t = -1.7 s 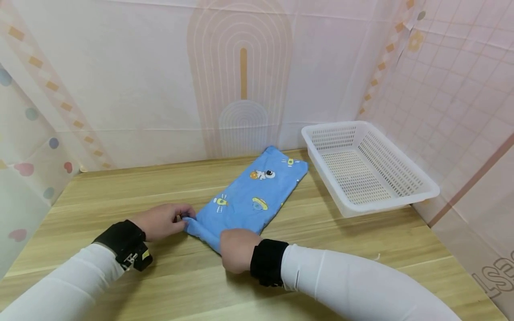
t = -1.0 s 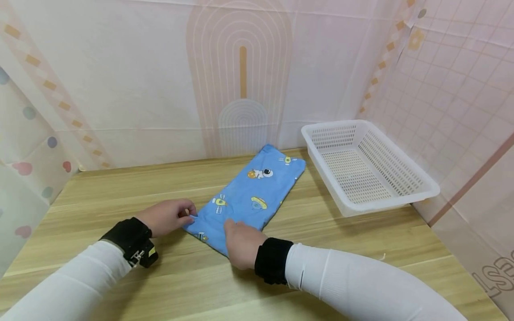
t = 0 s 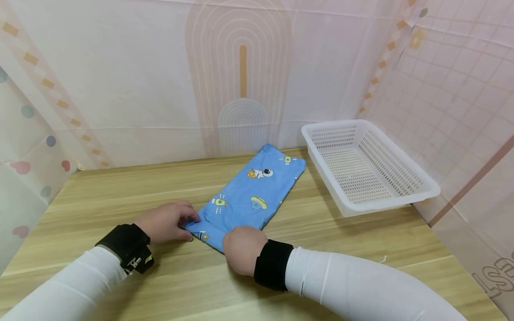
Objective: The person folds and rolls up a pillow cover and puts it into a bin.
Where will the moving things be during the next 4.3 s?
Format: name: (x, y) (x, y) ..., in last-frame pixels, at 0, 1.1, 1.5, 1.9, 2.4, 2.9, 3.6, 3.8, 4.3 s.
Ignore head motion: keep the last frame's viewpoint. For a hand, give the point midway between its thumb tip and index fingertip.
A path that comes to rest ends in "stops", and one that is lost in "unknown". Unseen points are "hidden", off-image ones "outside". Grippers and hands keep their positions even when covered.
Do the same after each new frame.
blue patterned pillow cover: (250, 197) (249, 194) (247, 194) (245, 194) (243, 196) (243, 195) (241, 196) (239, 196) (236, 198)
left hand: (186, 230) (188, 221) (190, 219) (191, 219) (191, 220) (194, 221) (195, 229) (196, 237) (199, 244)
right hand: (225, 253) (230, 247) (234, 248) (237, 244) (239, 237) (239, 236) (241, 242) (243, 241) (247, 237)

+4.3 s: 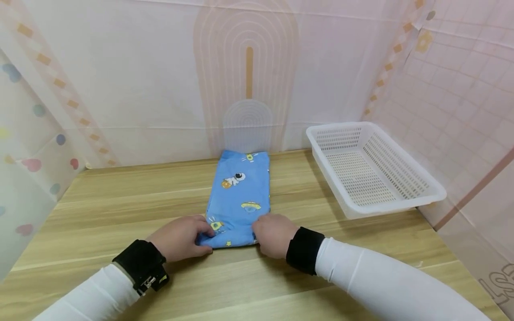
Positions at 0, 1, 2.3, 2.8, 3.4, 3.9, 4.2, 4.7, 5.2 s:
left hand: (203, 243) (217, 247) (218, 228) (218, 228) (221, 235) (219, 232) (219, 233) (216, 230) (217, 226)
right hand: (250, 237) (272, 236) (265, 220) (266, 219) (266, 226) (267, 231) (266, 229) (262, 224) (262, 223)

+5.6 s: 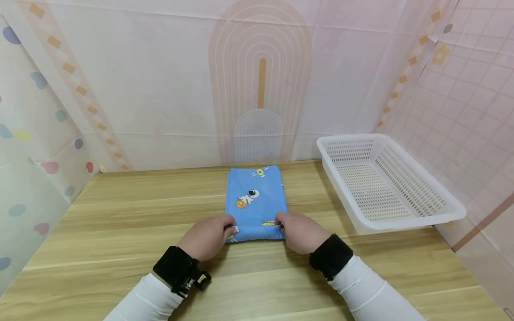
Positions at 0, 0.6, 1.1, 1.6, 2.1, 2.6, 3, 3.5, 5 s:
right hand: (268, 229) (269, 228) (270, 227) (270, 228) (273, 233) (274, 238) (273, 238) (273, 236) (269, 225)

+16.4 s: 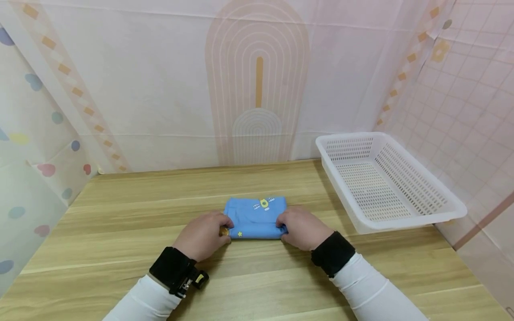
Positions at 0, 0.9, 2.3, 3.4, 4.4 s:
blue patterned pillow cover: (255, 218) (255, 220) (255, 224) (255, 227) (254, 229)

